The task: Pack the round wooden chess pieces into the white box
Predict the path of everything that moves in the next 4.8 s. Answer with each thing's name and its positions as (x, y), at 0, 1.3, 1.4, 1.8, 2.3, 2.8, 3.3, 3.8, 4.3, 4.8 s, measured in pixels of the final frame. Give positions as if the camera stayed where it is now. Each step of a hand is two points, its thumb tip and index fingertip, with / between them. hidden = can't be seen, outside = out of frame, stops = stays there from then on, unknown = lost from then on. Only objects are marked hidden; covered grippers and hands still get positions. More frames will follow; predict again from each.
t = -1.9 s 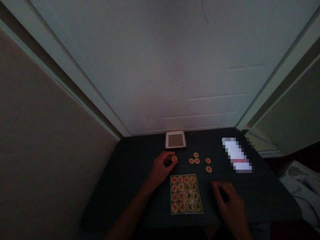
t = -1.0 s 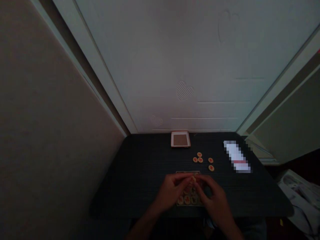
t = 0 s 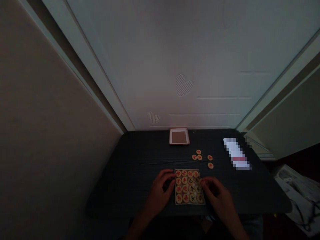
round wooden chess piece: (210, 157) (212, 157) (211, 157) (213, 169) (197, 187) (195, 187) (197, 184) (191, 181) stops
left hand: (174, 180)/(178, 177) (214, 159)/(216, 160) (214, 158)/(216, 160) (216, 173)/(220, 169) (199, 192)/(200, 186) (194, 191)/(199, 186) (170, 177)/(172, 175) (168, 177)/(171, 175) (168, 177)/(171, 176) (189, 159)/(190, 156)
right hand: (203, 184)/(202, 183) (224, 180)/(220, 177) (225, 180)/(221, 178) (221, 180)/(218, 177) (200, 190)/(198, 185) (198, 191)/(197, 186) (198, 185)/(196, 183) (190, 182)/(192, 184) (195, 192)/(191, 185) (219, 182)/(215, 180)

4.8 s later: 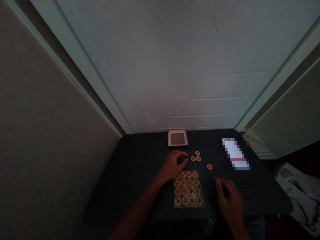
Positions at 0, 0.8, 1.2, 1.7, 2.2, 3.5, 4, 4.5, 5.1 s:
round wooden chess piece: (193, 159) (193, 155) (185, 153) (200, 175) (200, 188) (198, 190) stops
round wooden chess piece: (210, 167) (210, 167) (210, 167) (210, 167) (210, 167) (210, 167) (213, 168) (198, 183) (198, 191)
left hand: (187, 160)/(189, 157) (199, 159)/(194, 153) (186, 153)/(184, 152) (202, 179)/(197, 175) (186, 183)/(187, 182) (206, 167)/(208, 164) (216, 173)/(217, 168) (200, 190)/(203, 180) (170, 183)/(173, 181)
right hand: (218, 183)/(215, 181) (225, 183)/(220, 182) (225, 183)/(221, 182) (204, 184)/(202, 175) (200, 192)/(198, 189) (214, 184)/(212, 185) (231, 183)/(228, 181) (203, 185)/(202, 187) (200, 192)/(198, 189)

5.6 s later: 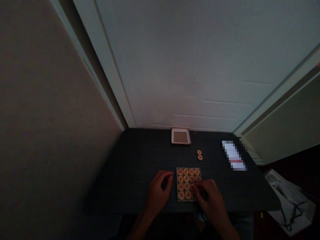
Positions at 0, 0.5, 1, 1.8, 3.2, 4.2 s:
round wooden chess piece: (199, 152) (199, 152) (199, 152) (199, 152) (208, 183) (211, 185)
left hand: (171, 177)/(174, 175) (171, 178)/(174, 175) (172, 177)/(174, 175) (198, 154)/(206, 154) (211, 191)/(211, 181) (175, 179)/(177, 178)
right hand: (194, 189)/(194, 189) (199, 198)/(193, 190) (199, 198)/(194, 190) (226, 181)/(222, 178) (213, 186)/(208, 182) (213, 188)/(209, 181)

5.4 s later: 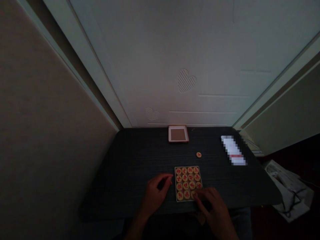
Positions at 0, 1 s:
right hand: (197, 199)/(194, 194) (199, 160)/(198, 155)

